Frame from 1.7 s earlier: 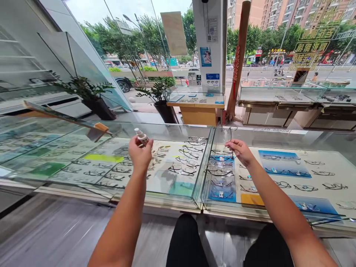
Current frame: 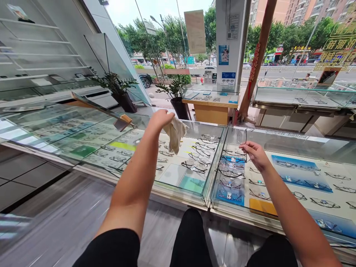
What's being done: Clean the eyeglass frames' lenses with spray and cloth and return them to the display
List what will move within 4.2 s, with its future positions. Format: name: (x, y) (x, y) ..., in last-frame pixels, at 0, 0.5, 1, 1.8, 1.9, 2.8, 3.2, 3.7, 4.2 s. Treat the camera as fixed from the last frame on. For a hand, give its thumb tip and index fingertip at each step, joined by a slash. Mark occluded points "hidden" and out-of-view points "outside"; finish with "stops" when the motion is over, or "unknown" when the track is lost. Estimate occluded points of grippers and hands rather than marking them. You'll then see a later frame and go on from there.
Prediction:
beige cleaning cloth: (175, 133) (234, 129) (240, 136) (254, 132) (252, 134) (254, 137) (249, 132) (256, 138) (250, 134)
thin metal-rimmed eyeglasses: (240, 148) (257, 119) (251, 121) (255, 114) (255, 114) (262, 110) (259, 111) stops
left hand: (171, 115)/(169, 119) (227, 106)/(215, 111) (245, 122)/(230, 126) (257, 135)/(242, 145) (248, 116)/(241, 129) (268, 131)/(263, 127) (256, 120)/(255, 124) (264, 132)/(261, 129) (256, 120)/(258, 127)
right hand: (242, 145)/(242, 148) (261, 112)/(257, 116) (252, 120)/(251, 125) (256, 113)/(256, 118) (257, 113)/(256, 118) (268, 111)/(263, 117) (261, 116)/(257, 122) (264, 112)/(264, 119) (259, 114)/(258, 118)

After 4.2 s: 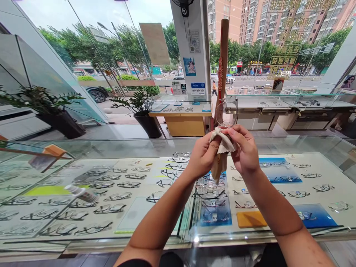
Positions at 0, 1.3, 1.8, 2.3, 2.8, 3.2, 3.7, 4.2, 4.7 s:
beige cleaning cloth: (221, 151) (210, 146) (209, 146) (211, 145) (208, 146) (211, 145) (188, 146) (191, 149) (194, 148)
thin metal-rimmed eyeglasses: (225, 125) (220, 142) (218, 145) (219, 141) (216, 146) (217, 147) (231, 131) (231, 134) (232, 136)
left hand: (223, 136)/(229, 140) (206, 124)/(213, 133) (206, 123)/(207, 135) (206, 123)/(210, 134) (202, 121)/(208, 131) (211, 127)/(209, 131) (184, 117)/(186, 131) (196, 133)/(200, 127) (224, 150)/(189, 141)
right hand: (226, 129)/(227, 133) (218, 138)/(223, 144) (213, 145)/(219, 149) (215, 141)/(222, 146) (211, 145)/(215, 149) (209, 145)/(215, 151) (232, 129)/(231, 136) (234, 131)/(235, 141) (235, 135)/(234, 145)

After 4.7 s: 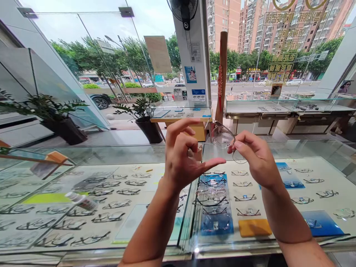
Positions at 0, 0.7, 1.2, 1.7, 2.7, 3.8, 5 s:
beige cleaning cloth: (195, 154) (199, 155) (194, 164) (189, 157) (194, 166) (189, 153) (189, 167)
thin metal-rimmed eyeglasses: (231, 142) (230, 148) (214, 132) (214, 129) (221, 124) stops
left hand: (224, 156)/(190, 148) (228, 160)/(197, 156) (210, 141)/(177, 148) (209, 136)/(178, 144) (207, 134)/(181, 143) (210, 137)/(182, 146) (207, 136)/(185, 142)
right hand: (234, 140)/(234, 151) (233, 145)/(232, 157) (229, 149)/(244, 118) (228, 143)/(243, 121) (241, 136)/(251, 113) (239, 136)/(242, 116) (236, 138)/(246, 119)

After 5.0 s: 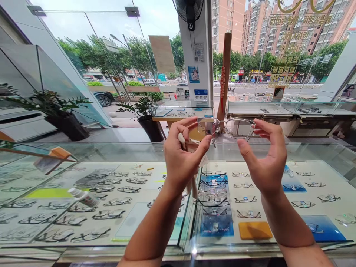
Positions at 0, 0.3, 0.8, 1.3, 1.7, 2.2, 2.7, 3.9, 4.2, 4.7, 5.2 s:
beige cleaning cloth: (192, 167) (192, 167) (192, 156) (191, 151) (195, 164) (192, 148) (192, 146) (193, 148) (193, 147) (196, 151) (198, 151)
thin metal-rimmed eyeglasses: (224, 127) (224, 127) (222, 127) (219, 127) (220, 126) (220, 123) (215, 125) (217, 124) (218, 128) (222, 129) (226, 130)
left hand: (210, 136)/(189, 142) (211, 136)/(189, 141) (212, 136)/(188, 143) (213, 137)/(189, 145) (211, 133)/(186, 137) (212, 134)/(186, 139) (210, 133)/(184, 140) (211, 135)/(185, 141) (214, 138)/(187, 146) (217, 141)/(192, 152) (218, 139)/(195, 146)
right hand: (240, 139)/(251, 121) (238, 141)/(251, 122) (241, 138)/(248, 122) (237, 137)/(241, 123) (236, 138)/(247, 120) (237, 139)/(249, 117) (234, 141)/(244, 115) (245, 137)/(247, 118) (250, 135)/(249, 121) (254, 127)/(251, 126) (259, 126)/(257, 127)

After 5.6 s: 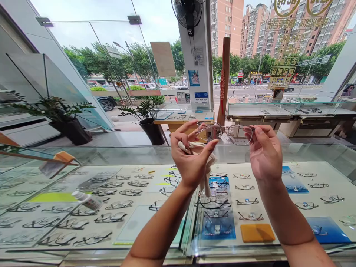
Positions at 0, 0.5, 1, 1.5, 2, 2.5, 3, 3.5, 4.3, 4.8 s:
beige cleaning cloth: (204, 163) (204, 165) (204, 174) (197, 163) (195, 159) (200, 170) (197, 190) (205, 193) (137, 221) (145, 214)
thin metal-rimmed eyeglasses: (225, 132) (218, 127) (226, 133) (216, 131) (219, 134) (217, 134) (229, 137) (235, 139) (215, 160) (213, 166)
left hand: (219, 140)/(190, 145) (210, 137)/(183, 144) (219, 142)/(192, 146) (210, 139)/(180, 146) (216, 144)/(182, 148) (212, 141)/(181, 145) (217, 138)/(214, 139) (226, 143)/(229, 146) (147, 187)/(139, 196) (151, 192)/(151, 197)
right hand: (256, 128)/(254, 128) (226, 134)/(224, 139) (222, 142)/(226, 147) (240, 128)/(240, 126) (256, 128)/(252, 130) (250, 128)/(246, 132) (231, 144)/(229, 142) (237, 146)/(235, 145) (217, 159)/(217, 160) (217, 161)/(217, 164)

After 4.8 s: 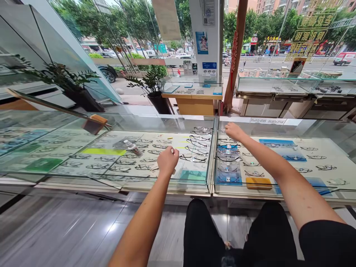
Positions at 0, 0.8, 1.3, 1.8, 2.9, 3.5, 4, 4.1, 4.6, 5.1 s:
beige cleaning cloth: (172, 165) (174, 165) (173, 164) (172, 163) (182, 156) (224, 152) (224, 155) stops
thin metal-rimmed eyeglasses: (225, 133) (226, 133) (228, 136) (231, 138) (231, 138) (231, 138) (231, 138) (231, 138) hidden hidden
black-rimmed eyeglasses: (193, 158) (193, 158) (193, 158) (193, 158) (205, 143) (229, 129) (231, 133) (230, 132) (234, 134) (235, 137)
left hand: (175, 150)/(175, 154) (174, 150)/(175, 154) (174, 150)/(175, 154) (173, 148)/(173, 151) (204, 142)/(198, 143) (229, 128)/(222, 131) (230, 131)/(224, 134) (230, 131)/(224, 134) (234, 136)/(227, 138) (235, 138)/(230, 140)
right hand: (227, 132)/(227, 134) (229, 134)/(229, 134) (229, 131)/(230, 133) (257, 136)/(259, 138) (256, 137)/(258, 137) (253, 134)/(257, 137) (235, 137)/(239, 137) (237, 138)/(240, 138) (234, 139)/(239, 141) (234, 139)/(237, 141)

